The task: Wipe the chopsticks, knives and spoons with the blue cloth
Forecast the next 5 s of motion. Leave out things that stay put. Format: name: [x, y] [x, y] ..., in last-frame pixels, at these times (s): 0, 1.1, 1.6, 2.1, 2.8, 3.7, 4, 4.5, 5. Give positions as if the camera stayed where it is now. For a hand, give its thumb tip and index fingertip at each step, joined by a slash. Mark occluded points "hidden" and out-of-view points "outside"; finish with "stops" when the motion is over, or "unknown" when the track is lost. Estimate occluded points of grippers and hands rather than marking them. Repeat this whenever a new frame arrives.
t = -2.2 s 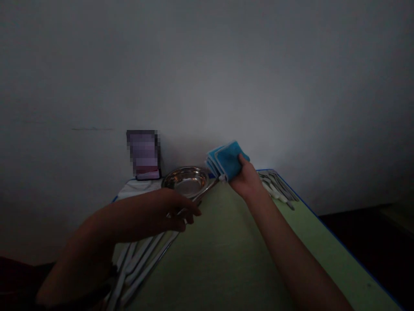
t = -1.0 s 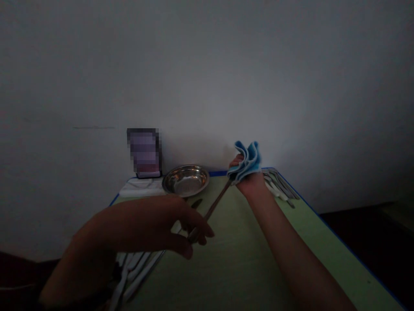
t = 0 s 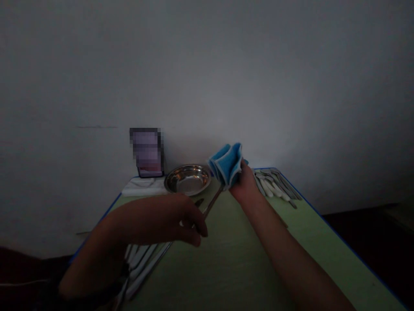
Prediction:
blue cloth: [227, 164] [248, 168] [238, 172] [227, 164] [221, 170] [226, 169] [228, 168] [231, 166] [219, 168]
steel table knife: [215, 197] [218, 182] [218, 186] [216, 188] [210, 191] [216, 194] stops
left hand: [201, 243]/[208, 240] [209, 179]/[200, 196] [225, 194]/[207, 202] [216, 212]/[195, 209] [205, 213]/[195, 210] [196, 226]/[207, 225] [204, 242]/[218, 222] [206, 227]/[217, 213] [207, 232]/[212, 221]
right hand: [237, 157]/[228, 152] [255, 153]/[251, 165] [241, 153]/[238, 167] [234, 157]/[230, 152] [231, 163]/[225, 160] unknown

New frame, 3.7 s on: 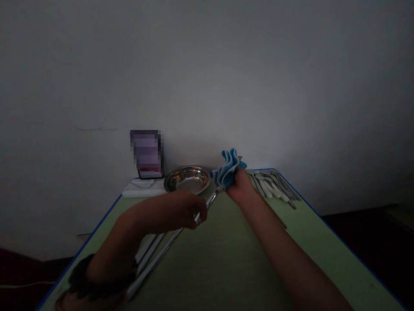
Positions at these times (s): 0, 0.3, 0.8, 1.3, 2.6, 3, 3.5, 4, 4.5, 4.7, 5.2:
blue cloth: [224, 170] [226, 170] [229, 167] [217, 169] [221, 168] [222, 167] [220, 167] [218, 169] [216, 168] [221, 166] [211, 171]
steel table knife: [215, 195] [215, 197] [215, 195] [213, 196] [210, 194] [209, 194] [208, 195] [203, 189] [205, 195] [208, 192] [201, 192]
left hand: [194, 227]/[205, 227] [202, 243]/[217, 223] [204, 228]/[215, 215] [206, 233]/[210, 222] [201, 218]/[197, 209] [200, 217]/[195, 223] [201, 217]/[198, 223] [200, 196]/[194, 201] [203, 215]/[192, 219] [204, 214]/[195, 215] [204, 200]/[199, 204]

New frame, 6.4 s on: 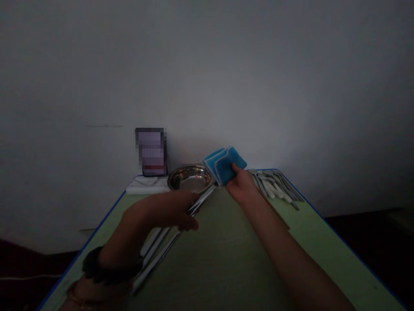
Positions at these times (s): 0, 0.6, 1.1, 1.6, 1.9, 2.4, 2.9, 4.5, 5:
blue cloth: [224, 165] [217, 168] [220, 166] [214, 171] [225, 168] [212, 176] [213, 175] [209, 176] [221, 169]
steel table knife: [209, 191] [204, 188] [208, 190] [205, 194] [211, 192] [203, 199] [202, 198] [200, 194] [206, 189]
left hand: [195, 227]/[199, 220] [205, 199]/[197, 207] [189, 217]/[191, 220] [197, 213]/[190, 221] [203, 215]/[199, 221] [198, 217]/[195, 223] [196, 214]/[192, 220] [200, 197]/[194, 211] [202, 198]/[191, 213]
right hand: [231, 164]/[227, 158] [225, 167]/[222, 159] [231, 161]/[229, 156] [225, 167]/[222, 161] [235, 166]/[229, 161] [225, 172]/[222, 167] [228, 170]/[225, 165] [221, 170]/[217, 167] [233, 167]/[227, 161]

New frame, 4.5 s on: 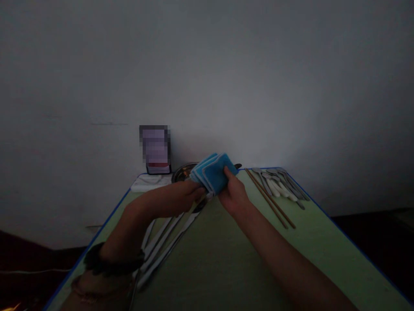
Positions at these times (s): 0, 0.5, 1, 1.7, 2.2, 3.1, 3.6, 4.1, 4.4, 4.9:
blue cloth: [213, 173] [225, 167] [215, 172] [258, 166] [248, 169] [248, 165] [250, 168] [223, 171] [225, 169] [223, 167]
steel table knife: [204, 191] [211, 186] [217, 189] [228, 196] [228, 199] [221, 196] [219, 193] [214, 195] stops
right hand: [225, 167]/[221, 164] [237, 164]/[231, 158] [229, 169]/[224, 165] [262, 150]/[254, 152] [254, 151]/[244, 156] [253, 146]/[246, 147] [249, 154]/[247, 160] [230, 163]/[226, 157] [236, 161]/[224, 156] [227, 163]/[224, 158]

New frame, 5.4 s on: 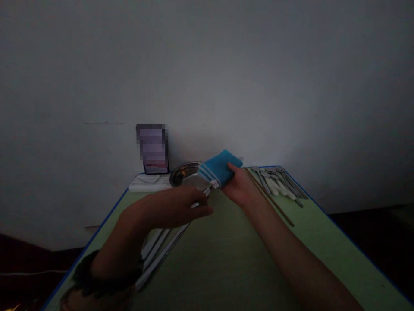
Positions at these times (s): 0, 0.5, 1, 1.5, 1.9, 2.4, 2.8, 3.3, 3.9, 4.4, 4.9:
blue cloth: [219, 168] [236, 163] [237, 162] [233, 161] [221, 166] [221, 165] [227, 162] [211, 173] [236, 160] [241, 161] [216, 168]
steel table knife: [208, 190] [216, 191] [215, 189] [216, 195] [211, 193] [211, 193] [213, 194] [203, 202] [219, 189] [230, 197] [211, 181]
left hand: [213, 211]/[203, 218] [214, 211]/[209, 215] [203, 214]/[209, 211] [201, 228]/[209, 227] [202, 221]/[210, 219] [201, 220]/[209, 219] [198, 225]/[206, 225] [199, 220]/[206, 221] [208, 209]/[214, 213] [220, 232]/[231, 225] [209, 191]/[215, 192]
right hand: [227, 163]/[220, 159] [236, 156]/[233, 148] [239, 157]/[236, 148] [241, 158]/[233, 154] [227, 160]/[224, 159] [236, 158]/[224, 153] [237, 157]/[231, 156] [223, 164]/[217, 165] [246, 157]/[239, 152] [244, 158]/[238, 151] [227, 164]/[219, 164]

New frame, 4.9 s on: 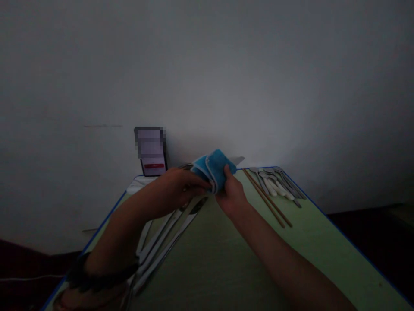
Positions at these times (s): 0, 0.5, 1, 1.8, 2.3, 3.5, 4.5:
blue cloth: [214, 170] [224, 165] [243, 155] [205, 177] hidden hidden [254, 197]
steel table knife: [208, 184] [210, 194] [205, 189] [203, 191] [211, 183] [211, 187] [206, 178]
left hand: [206, 194]/[213, 195] [204, 221]/[203, 222] [185, 213]/[182, 217] [202, 202]/[197, 209] [190, 200]/[202, 196] [209, 202]/[194, 191] [168, 174]/[164, 184]
right hand: [225, 166]/[217, 166] [234, 162]/[226, 158] [254, 155]/[247, 150] [217, 170]/[211, 171] unknown

